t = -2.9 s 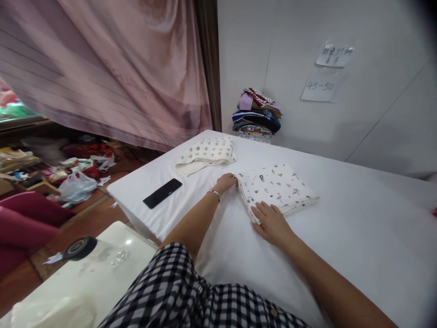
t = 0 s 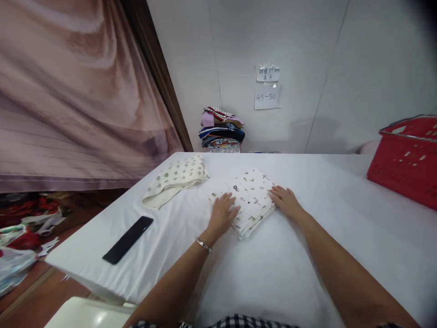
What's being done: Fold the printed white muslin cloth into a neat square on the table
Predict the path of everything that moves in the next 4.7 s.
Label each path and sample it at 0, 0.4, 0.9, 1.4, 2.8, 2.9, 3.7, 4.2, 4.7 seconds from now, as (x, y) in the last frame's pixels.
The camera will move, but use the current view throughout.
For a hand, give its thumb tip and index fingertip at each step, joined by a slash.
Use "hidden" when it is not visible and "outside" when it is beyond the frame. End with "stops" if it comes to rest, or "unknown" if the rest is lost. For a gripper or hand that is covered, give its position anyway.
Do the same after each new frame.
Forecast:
left hand: (237, 208)/(236, 200) (225, 198)/(222, 191) (225, 200)/(222, 192) (220, 193)/(216, 189) (226, 213)/(228, 208) (227, 218)/(229, 211) (238, 217)/(242, 215) (239, 215)/(241, 215) (239, 213)/(241, 216)
right hand: (271, 195)/(268, 192) (257, 180)/(257, 171) (251, 182)/(252, 175) (276, 189)/(281, 191) (286, 214)/(288, 213) (286, 218)/(285, 213) (266, 219)/(263, 218) stops

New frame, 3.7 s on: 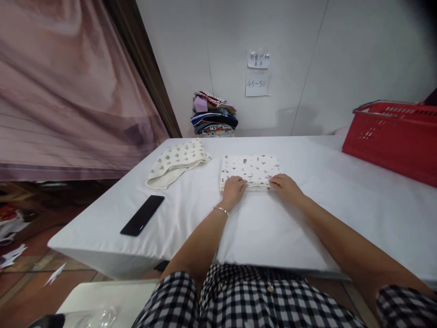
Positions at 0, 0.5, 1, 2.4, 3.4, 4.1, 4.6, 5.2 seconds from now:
left hand: (246, 185)/(249, 184) (247, 183)/(248, 184) (246, 182)/(249, 184) (247, 183)/(249, 185) (245, 183)/(247, 184) (245, 183)/(246, 186) (230, 186)/(231, 183) (222, 180)/(219, 191)

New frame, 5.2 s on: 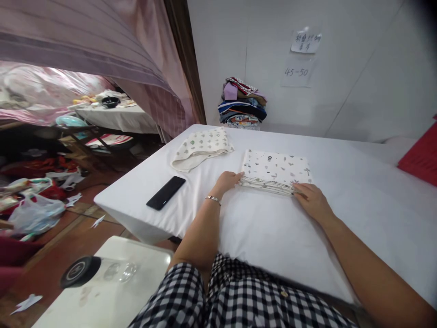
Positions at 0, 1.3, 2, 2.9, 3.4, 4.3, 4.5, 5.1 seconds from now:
left hand: (243, 174)/(238, 184) (241, 183)/(238, 186) (241, 182)/(237, 184) (242, 177)/(238, 184) (241, 175)/(238, 182) (244, 176)/(239, 183) (243, 177)/(238, 185) (241, 180)/(239, 182)
right hand: (296, 193)/(291, 187) (249, 178)/(246, 179) (248, 179)/(247, 180) (260, 188)/(253, 183) (325, 192)/(321, 194) (308, 190)/(320, 196) (307, 191)/(319, 198) (305, 191)/(313, 195)

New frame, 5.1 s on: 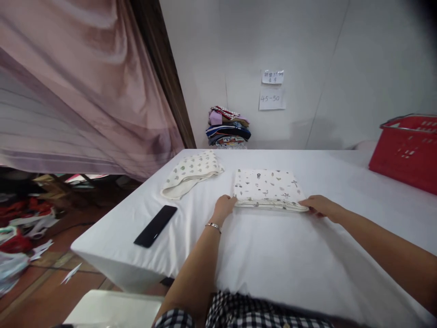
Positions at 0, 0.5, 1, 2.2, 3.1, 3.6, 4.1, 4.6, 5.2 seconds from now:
folded printed white muslin cloth: (268, 189) (281, 195) (275, 192) stops
left hand: (234, 200)/(233, 203) (253, 214)/(246, 209) (254, 215)/(248, 214) (252, 214)/(247, 216) (260, 181)/(253, 175) (257, 184)/(247, 176) (262, 181)/(251, 174) (271, 185)/(263, 176) (269, 198)/(265, 189)
right hand: (297, 203)/(304, 206) (319, 202)/(324, 203) (272, 191)/(268, 184) (246, 182)/(248, 173) (272, 178)/(274, 171) (276, 175)/(276, 170) (277, 175)/(278, 169) (278, 179)/(277, 172) (300, 194)/(295, 187)

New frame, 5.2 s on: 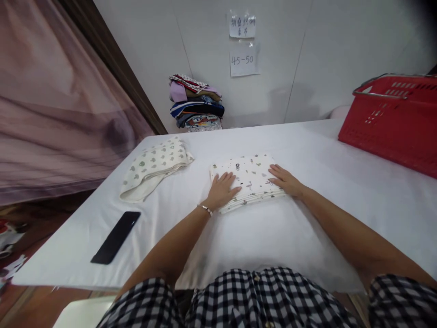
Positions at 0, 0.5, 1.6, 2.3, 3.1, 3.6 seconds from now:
left hand: (239, 188)/(237, 177) (236, 202)/(236, 197) (235, 206)/(235, 199) (230, 211)/(231, 199) (225, 207)/(229, 199) (219, 203)/(227, 195)
right hand: (270, 179)/(267, 170) (265, 191)/(259, 190) (264, 195)/(260, 195) (266, 198)/(259, 194) stops

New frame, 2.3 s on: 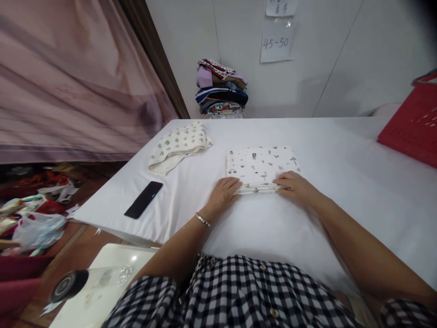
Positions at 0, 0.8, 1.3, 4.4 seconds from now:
folded printed white muslin cloth: (262, 169) (262, 171) (262, 171) (238, 175)
left hand: (241, 195)/(243, 185) (236, 191)/(241, 184) (231, 186)/(240, 180) (237, 196)/(236, 195)

